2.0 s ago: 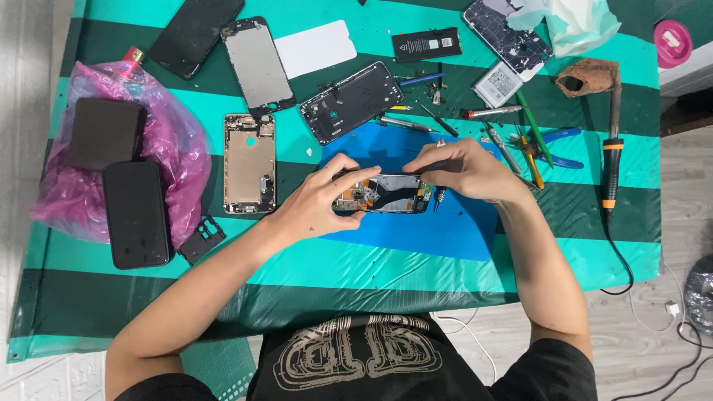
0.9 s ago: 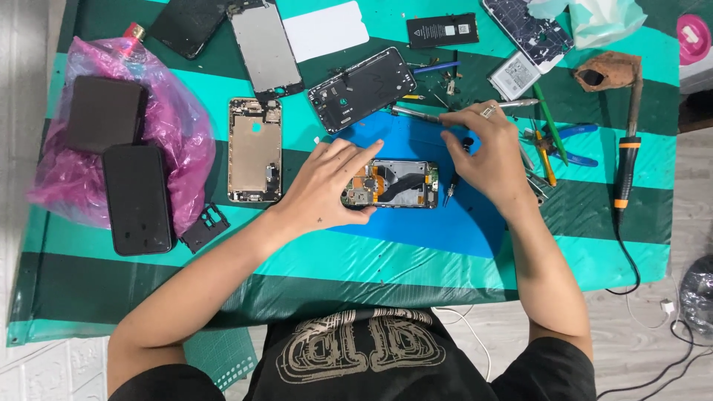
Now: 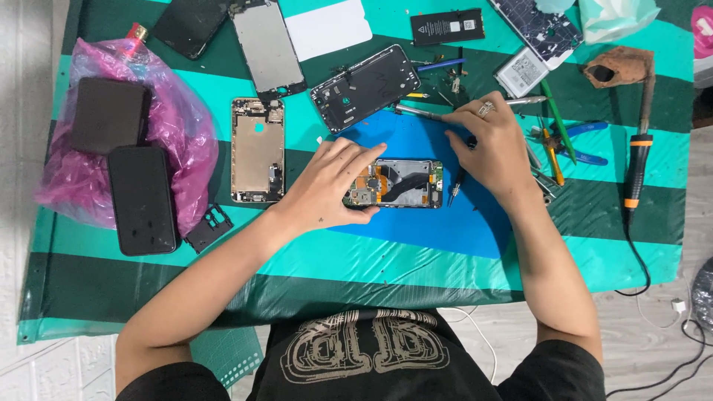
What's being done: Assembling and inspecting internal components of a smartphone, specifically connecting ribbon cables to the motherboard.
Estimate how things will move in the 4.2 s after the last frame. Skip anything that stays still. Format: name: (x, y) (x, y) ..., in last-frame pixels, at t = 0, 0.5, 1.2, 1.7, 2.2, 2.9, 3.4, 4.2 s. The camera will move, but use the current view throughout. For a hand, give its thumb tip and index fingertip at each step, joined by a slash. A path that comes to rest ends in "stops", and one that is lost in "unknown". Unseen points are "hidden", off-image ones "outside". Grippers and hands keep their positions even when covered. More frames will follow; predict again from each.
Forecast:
opened smartphone with exposed board and ribbon cables: (393, 184) (394, 182) (394, 180) (395, 181) (395, 182) (378, 182) (378, 184) (382, 187)
small perforated metal plate: hidden hidden hidden hidden hidden (394, 200) (394, 201) (402, 181)
left hand: (374, 209)/(387, 146) (374, 207)/(383, 167) (373, 207)/(386, 153) (369, 209)/(386, 148) (366, 216)/(381, 152) (384, 199)/(389, 198) (385, 202)/(388, 201) (379, 213)/(374, 174)
right hand: (451, 131)/(445, 118) (440, 134)/(435, 128) (514, 119)/(498, 110) (480, 157)/(487, 157) (498, 154)/(501, 154) (399, 196)/(401, 201) (403, 203)/(406, 186) (403, 181)/(407, 168)

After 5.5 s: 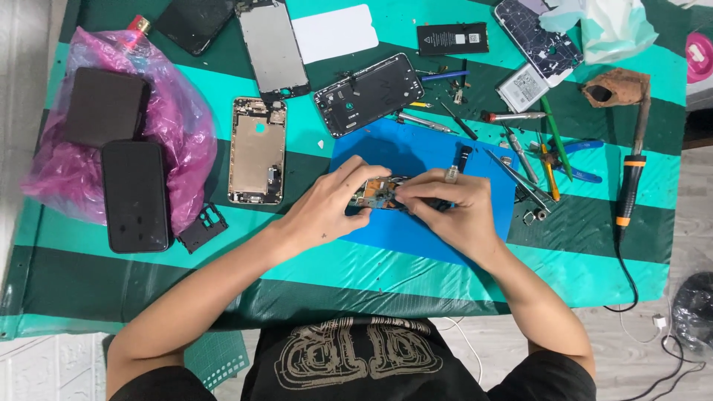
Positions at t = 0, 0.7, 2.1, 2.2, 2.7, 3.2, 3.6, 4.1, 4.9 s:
left hand: (362, 210)/(387, 173) (364, 201)/(396, 170) (384, 191)/(393, 177) (383, 190)/(393, 177) stops
right hand: (403, 192)/(394, 195) (402, 184)/(395, 186) (402, 180)/(403, 177) (402, 179)/(406, 175) (395, 182)/(398, 171) (391, 184)/(398, 181) (391, 185)/(396, 184) (395, 183)/(394, 180) (393, 185)/(390, 178)

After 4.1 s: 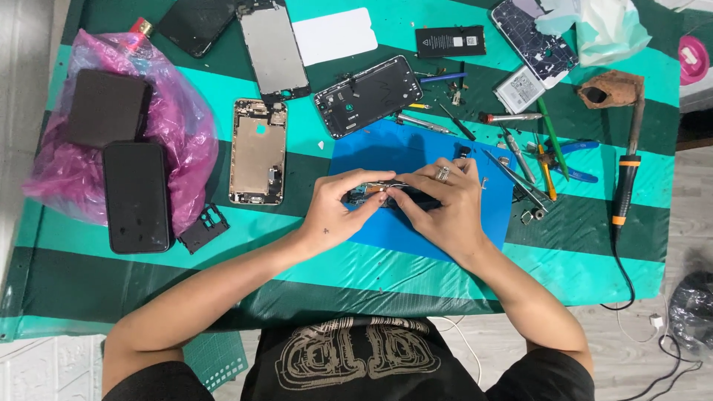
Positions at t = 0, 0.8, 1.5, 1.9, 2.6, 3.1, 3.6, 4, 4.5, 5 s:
black precision screwdriver: (465, 154) (465, 154) (465, 154) (465, 154) (482, 158) (464, 142) (479, 117) (472, 122) (470, 123) (481, 123)
left hand: (383, 192)/(398, 174) (377, 191)/(395, 177) (380, 190)/(395, 175) (372, 186)/(384, 164) (370, 193)/(382, 176) (376, 196)/(387, 179) (375, 198)/(387, 180) (377, 197)/(387, 175) stops
right hand: (395, 184)/(394, 180) (393, 185)/(390, 179) (393, 185)/(392, 179) (496, 113)/(490, 113) (461, 155)/(469, 131) (426, 152)/(436, 126) (444, 126)/(472, 101) (443, 127)/(467, 113) (438, 126)/(465, 113) (446, 125)/(475, 103)

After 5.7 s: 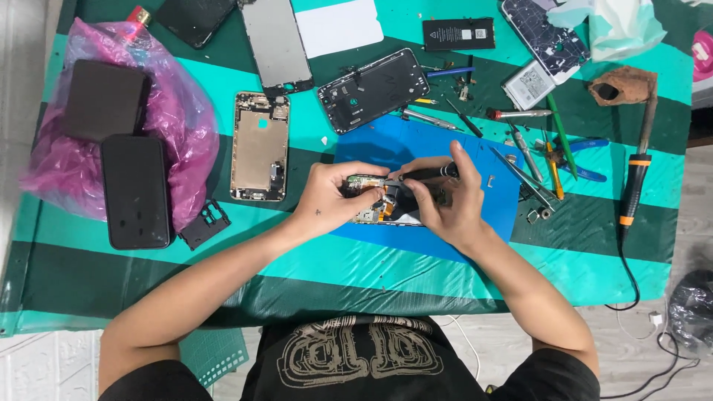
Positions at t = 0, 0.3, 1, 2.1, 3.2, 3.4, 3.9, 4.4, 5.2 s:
black precision screwdriver: (426, 174) (421, 175) (414, 182) (415, 178) (414, 181) (412, 184) (404, 185) (401, 185) (396, 184)
right hand: (411, 177)/(457, 136) (407, 179)/(453, 142) (400, 182)/(433, 152) (403, 181)/(438, 147) (399, 181)/(432, 150) (394, 184)/(425, 154) (397, 187)/(404, 167) (385, 193)/(378, 190) (384, 193)/(388, 169)

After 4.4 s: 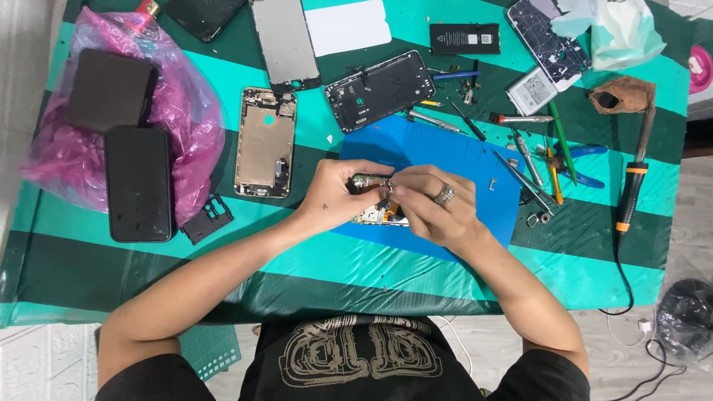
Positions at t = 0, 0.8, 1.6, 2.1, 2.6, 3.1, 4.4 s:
right hand: (393, 191)/(387, 187) (392, 190)/(398, 166) (401, 183)/(399, 167) (397, 178)/(408, 161) (407, 185)/(381, 186) (393, 189)/(404, 162) (385, 181)/(392, 177)

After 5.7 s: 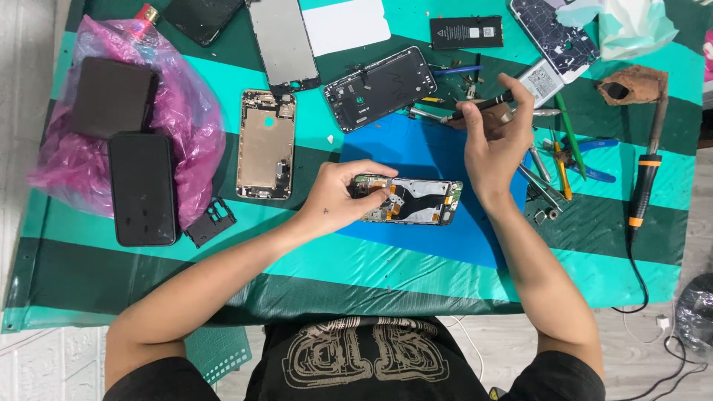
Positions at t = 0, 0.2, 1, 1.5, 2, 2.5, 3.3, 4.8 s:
black precision screwdriver: (479, 106) (476, 107) (480, 109) (477, 134) (460, 157) (438, 166) stops
left hand: (381, 192)/(393, 176) (383, 193)/(395, 177) (388, 191)/(397, 174) (384, 188)/(401, 174) (390, 193)/(400, 173) (388, 203)/(399, 170) stops
right hand: (466, 103)/(500, 79) (466, 104)/(497, 78) (472, 104)/(503, 81) (473, 128)/(513, 98) (450, 158)/(485, 123) (432, 166)/(458, 133) (431, 162)/(455, 126) (429, 161)/(453, 127)

